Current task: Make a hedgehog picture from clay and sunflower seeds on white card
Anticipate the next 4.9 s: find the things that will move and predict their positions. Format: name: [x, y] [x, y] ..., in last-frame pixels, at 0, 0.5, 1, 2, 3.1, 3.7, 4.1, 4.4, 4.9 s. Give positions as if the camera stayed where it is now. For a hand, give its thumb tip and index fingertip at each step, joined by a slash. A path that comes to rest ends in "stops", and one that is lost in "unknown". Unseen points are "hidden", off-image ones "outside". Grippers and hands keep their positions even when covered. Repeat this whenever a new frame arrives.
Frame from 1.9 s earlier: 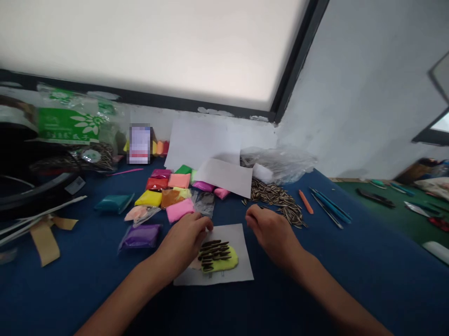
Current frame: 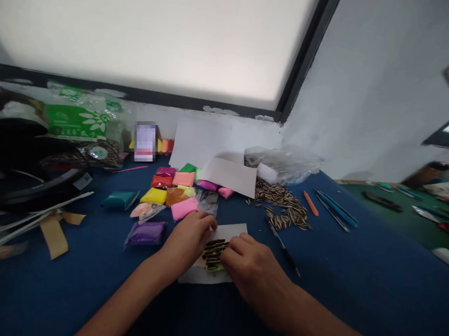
right hand: [226, 258]/[226, 269] [226, 262]/[222, 271] [255, 223]/[251, 229] [252, 217]/[243, 208] [256, 219]/[253, 220] [235, 260]/[238, 274] [229, 260]/[232, 272] [227, 264]/[229, 274] [229, 265]/[225, 273]

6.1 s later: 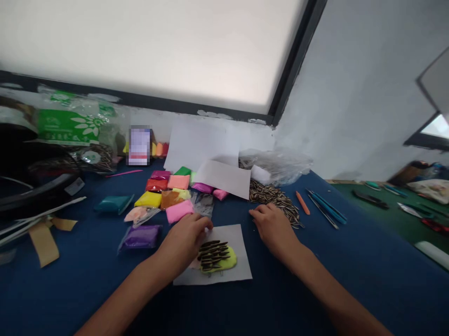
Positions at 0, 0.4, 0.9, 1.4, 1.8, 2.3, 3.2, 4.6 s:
sunflower seed: hidden hidden hidden [233, 236] [236, 238] [236, 241] [229, 245] [228, 245]
right hand: [256, 218]/[251, 217] [252, 215]/[248, 214] [247, 221]/[243, 221] [238, 237]/[231, 239] [240, 234]/[239, 239] [242, 240]/[235, 243] [235, 242]/[231, 247] [259, 218]/[254, 220]

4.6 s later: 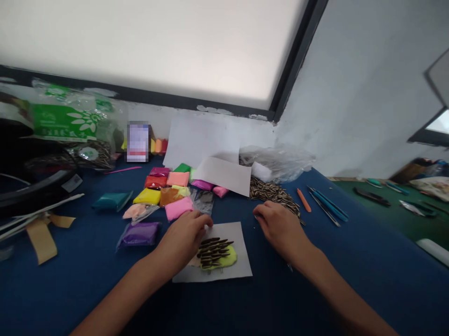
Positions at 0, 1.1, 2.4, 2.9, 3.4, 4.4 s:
sunflower seed: hidden [241, 229] [231, 247] stops
right hand: [259, 216]/[254, 218] [238, 236]/[242, 231] [240, 245]/[236, 251] [235, 243]/[236, 252] [235, 244]/[237, 254] [232, 240]/[230, 246]

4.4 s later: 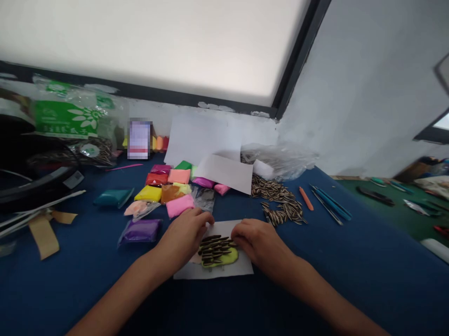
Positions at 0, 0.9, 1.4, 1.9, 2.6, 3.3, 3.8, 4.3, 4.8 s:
black pen: hidden hidden hidden [276, 239] [276, 239] [276, 239] [278, 239] [293, 250] [258, 212]
small bunch of sunflower seeds: hidden hidden hidden hidden [255, 213] [246, 209] stops
right hand: [234, 237]/[231, 244] [236, 240]/[234, 249] [248, 227]/[245, 230] [272, 211]/[267, 215] [263, 211]/[253, 207] [257, 211]/[249, 200] [264, 227]/[266, 229] [279, 227]/[280, 229] [263, 211]/[262, 208]

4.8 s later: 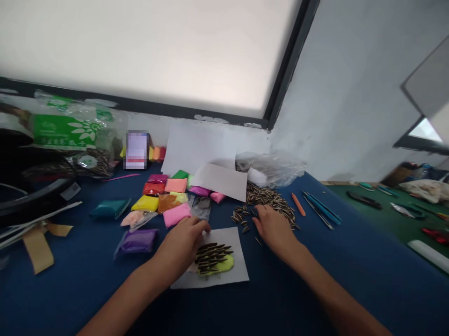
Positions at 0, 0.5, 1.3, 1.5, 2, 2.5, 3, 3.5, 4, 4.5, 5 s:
sunflower seed: hidden hidden hidden hidden [243, 235] [235, 251] [230, 253] stops
right hand: [258, 217]/[257, 214] [251, 212]/[243, 211] [262, 244]/[261, 245] [258, 237]/[255, 241] [250, 234]/[246, 237] [246, 252]/[238, 256] [240, 252]/[236, 259] [235, 250]/[236, 260] [236, 254]/[237, 263] [247, 229]/[242, 233] [245, 224]/[231, 219]

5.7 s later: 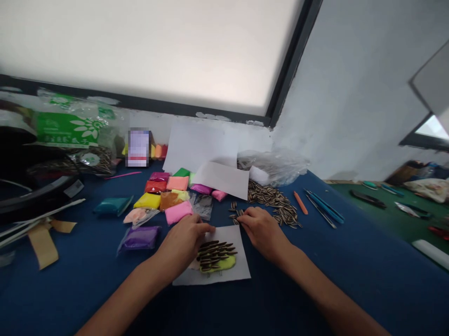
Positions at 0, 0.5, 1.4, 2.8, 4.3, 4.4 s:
sunflower seed: [238, 220] [240, 225] [229, 263] [223, 263] stops
right hand: [243, 222]/[236, 224] [245, 225]/[241, 227] [241, 261]/[236, 268] [229, 258]/[233, 269] [246, 225]/[243, 229] [246, 223]/[238, 224]

